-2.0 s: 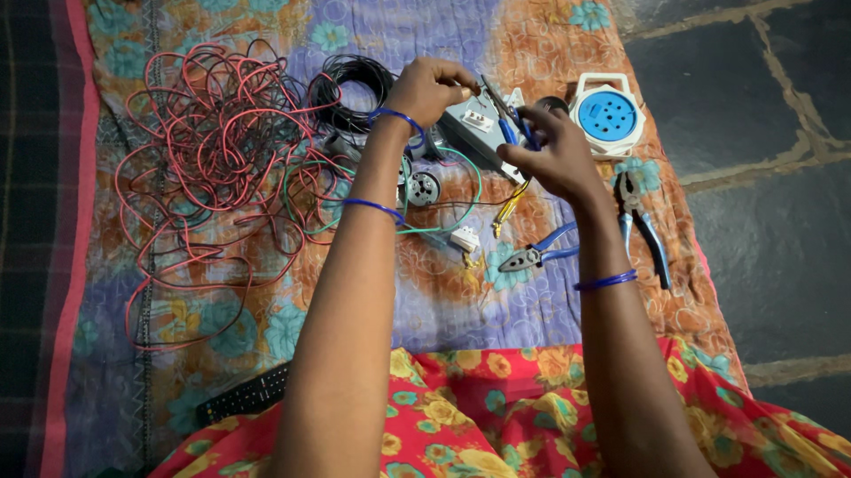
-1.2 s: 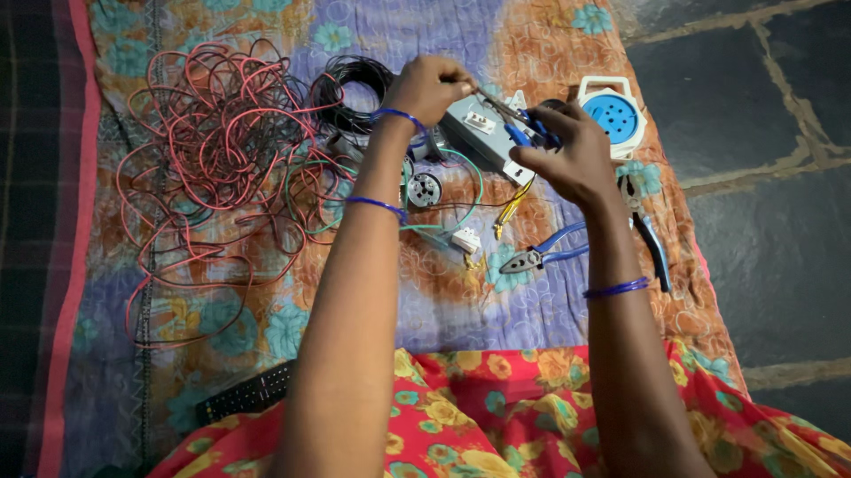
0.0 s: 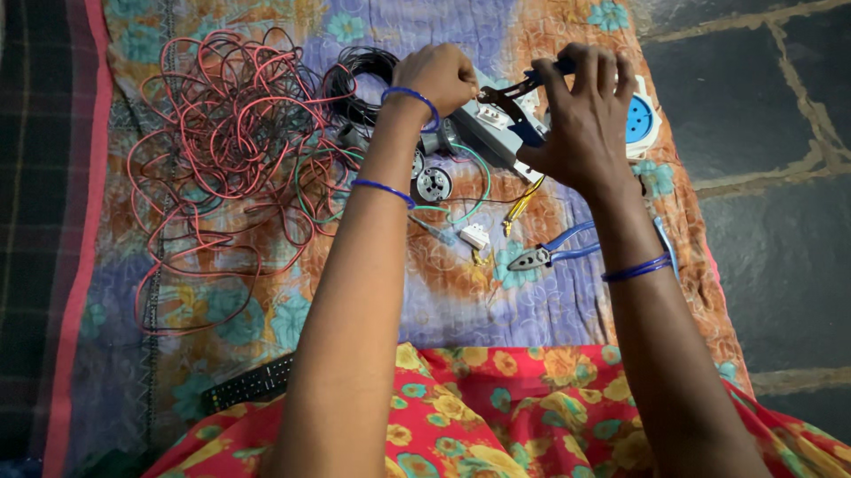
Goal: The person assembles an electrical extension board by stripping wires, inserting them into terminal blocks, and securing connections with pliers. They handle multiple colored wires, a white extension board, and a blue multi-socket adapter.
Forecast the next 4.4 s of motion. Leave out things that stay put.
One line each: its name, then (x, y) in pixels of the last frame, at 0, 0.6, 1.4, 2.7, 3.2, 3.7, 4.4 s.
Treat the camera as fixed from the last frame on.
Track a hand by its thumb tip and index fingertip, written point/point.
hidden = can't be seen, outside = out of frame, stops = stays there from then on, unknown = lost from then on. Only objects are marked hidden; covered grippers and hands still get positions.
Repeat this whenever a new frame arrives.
blue-handled wire stripper: (516, 105) (518, 104) (517, 108) (496, 123) (511, 113) (534, 100) (539, 79)
left hand: (471, 89)/(470, 85) (470, 84)/(470, 78) (477, 61)/(468, 76) (486, 52)/(488, 65) (467, 46)/(472, 59) (481, 53)/(483, 67) (463, 35)/(472, 41)
right hand: (529, 144)/(538, 68) (530, 134)/(539, 81) (522, 138)/(538, 103) (502, 167)/(487, 154) (521, 143)/(510, 141) (544, 106)/(517, 109) (535, 113)/(522, 90)

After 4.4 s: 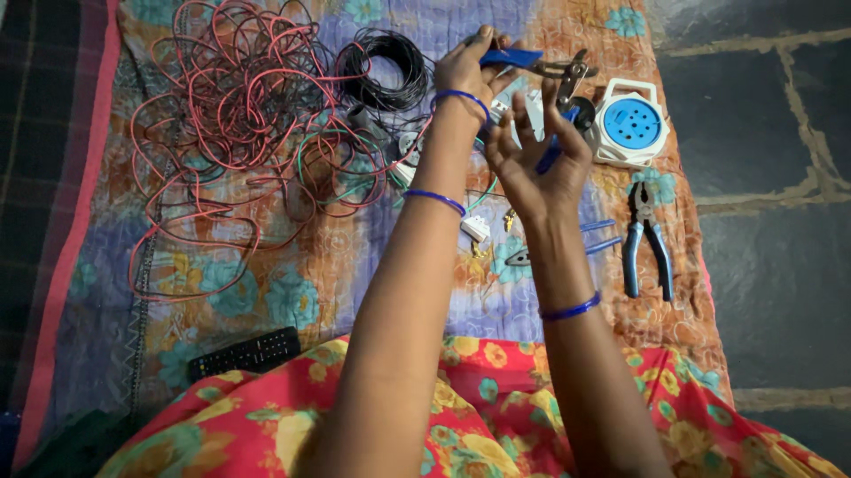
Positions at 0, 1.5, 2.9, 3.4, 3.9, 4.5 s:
blue-handled wire stripper: (561, 82) (557, 98) (544, 108) (547, 124) (564, 85) (562, 87)
green wire: (491, 183) (489, 168) (486, 169) (494, 169) (486, 166) (482, 163)
left hand: (487, 30)/(495, 37) (526, 57)/(517, 59) (533, 39)/(535, 50) (508, 29)/(508, 44) (528, 43)/(514, 47) (536, 42)/(521, 39)
right hand: (557, 115)/(545, 92) (559, 133)/(581, 94) (539, 151)/(527, 132) (543, 162)/(541, 123) (577, 119)/(591, 77) (583, 127)/(600, 77)

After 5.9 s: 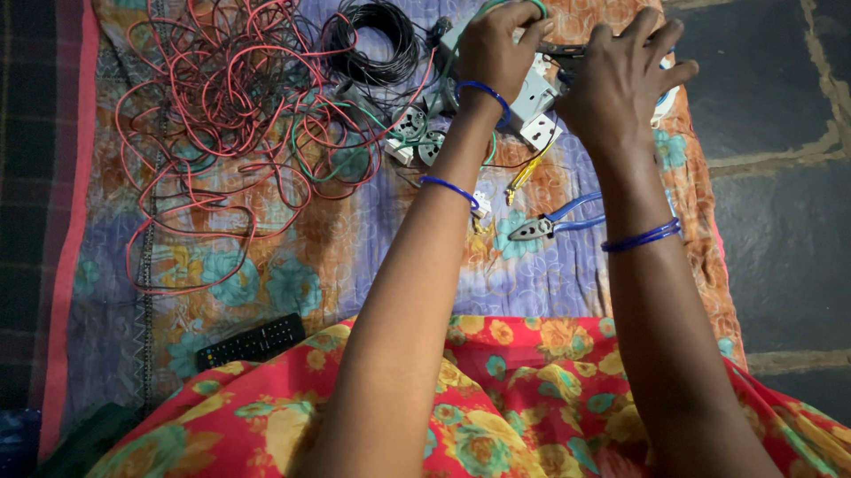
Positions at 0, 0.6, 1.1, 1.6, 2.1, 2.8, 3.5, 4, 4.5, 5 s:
blue-handled wire stripper: (568, 60) (559, 70) (547, 82) (582, 58) (566, 52) (565, 50) (566, 58) (549, 83) (571, 56) (564, 42)
left hand: (550, 21)/(538, 19) (529, 3)/(531, 20) (519, 6)/(519, 21) (521, 4)/(521, 7) (530, 6)/(525, 6) (533, 10)/(521, 6) (532, 8)/(527, 12) (506, 3)/(512, 5) outside/(502, 16) outside/(494, 13)
right hand: (590, 92)/(606, 56) (556, 126)/(546, 86) (537, 136)/(534, 105) (591, 107)/(616, 59) (587, 99)/(612, 43) (597, 95)/(613, 43) (593, 87)/(601, 57) (549, 131)/(527, 114) (572, 96)/(590, 46) (584, 86)/(600, 32)

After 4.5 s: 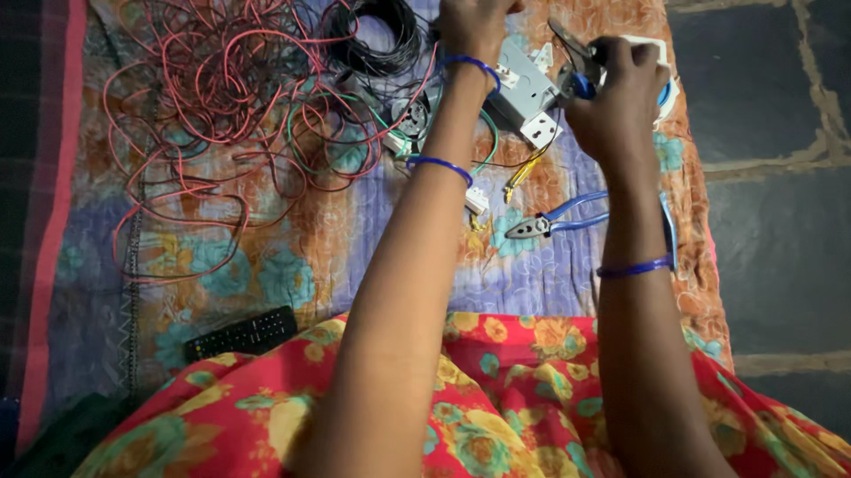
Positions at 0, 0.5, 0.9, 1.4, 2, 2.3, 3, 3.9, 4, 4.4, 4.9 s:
blue-handled wire stripper: (578, 57) (572, 43) (570, 46) (553, 74) (548, 102) (585, 48) (572, 50) (574, 49) (574, 50) (576, 55) (578, 77)
left hand: outside/(511, 13) outside/(503, 10) outside/(511, 6) outside/(533, 0) outside outside/(519, 6) (536, 12)/(521, 13) (548, 16)/(532, 18) (547, 16)/(533, 22) (539, 12)/(527, 19) outside/(513, 1)
right hand: (577, 98)/(598, 48) (590, 88)/(610, 35) (590, 90)/(602, 44) (548, 113)/(536, 98) (540, 140)/(540, 107) (583, 92)/(607, 51) (591, 93)/(611, 61) (600, 93)/(617, 55) (598, 90)/(615, 53) (592, 84)/(596, 54) (581, 119)/(556, 88)

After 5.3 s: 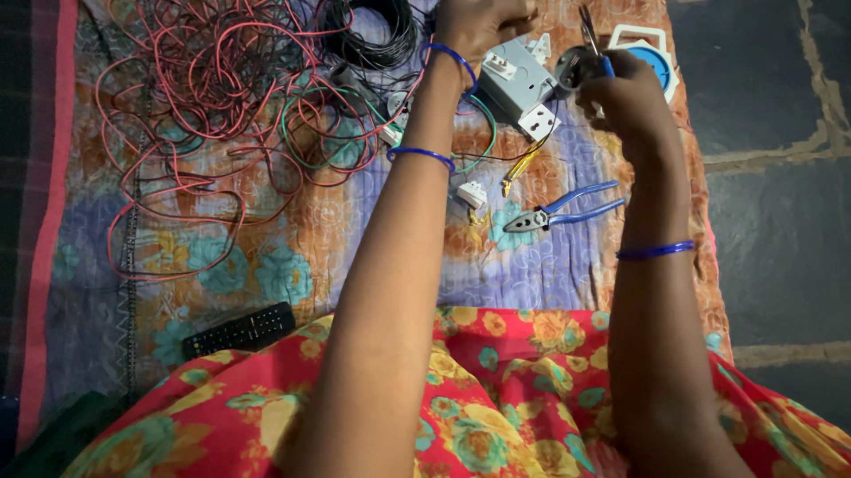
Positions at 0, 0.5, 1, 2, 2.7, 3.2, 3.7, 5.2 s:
blue-handled wire stripper: (596, 50) (580, 161) (585, 166) stops
left hand: (526, 6)/(522, 2) (547, 41)/(544, 39) (550, 39)/(547, 37) (562, 26)/(555, 26) (552, 24)/(544, 35) (562, 33)/(559, 32) (560, 35)/(553, 32) (561, 41)/(557, 38)
right hand: (584, 92)/(582, 67) (565, 161)/(613, 142) (577, 45)/(567, 53) (580, 39)/(583, 33) (572, 37)/(573, 37) (594, 25)/(591, 20) (602, 16)/(580, 37) (588, 30)/(583, 44)

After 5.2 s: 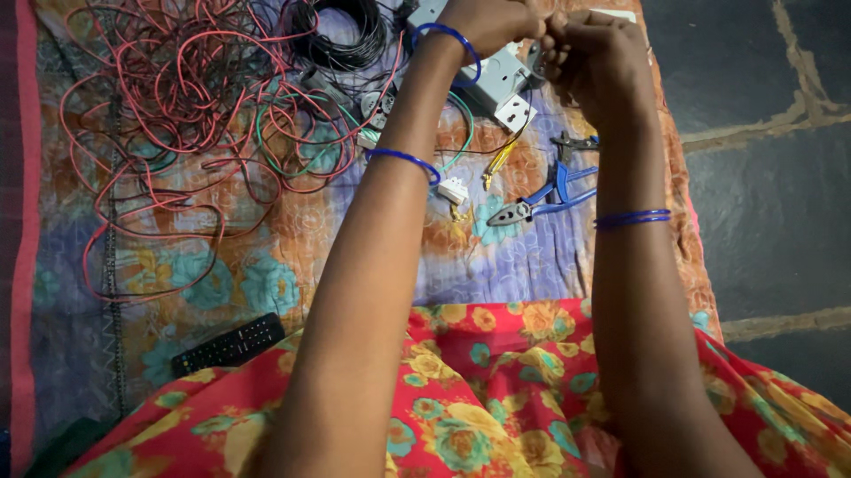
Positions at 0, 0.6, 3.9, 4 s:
left hand: (536, 30)/(532, 28) (533, 9)/(517, 17) (526, 22)/(523, 13) (528, 20)/(524, 16)
right hand: (561, 19)/(557, 32) (545, 15)/(545, 20) (547, 27)/(549, 23) (548, 23)/(548, 28)

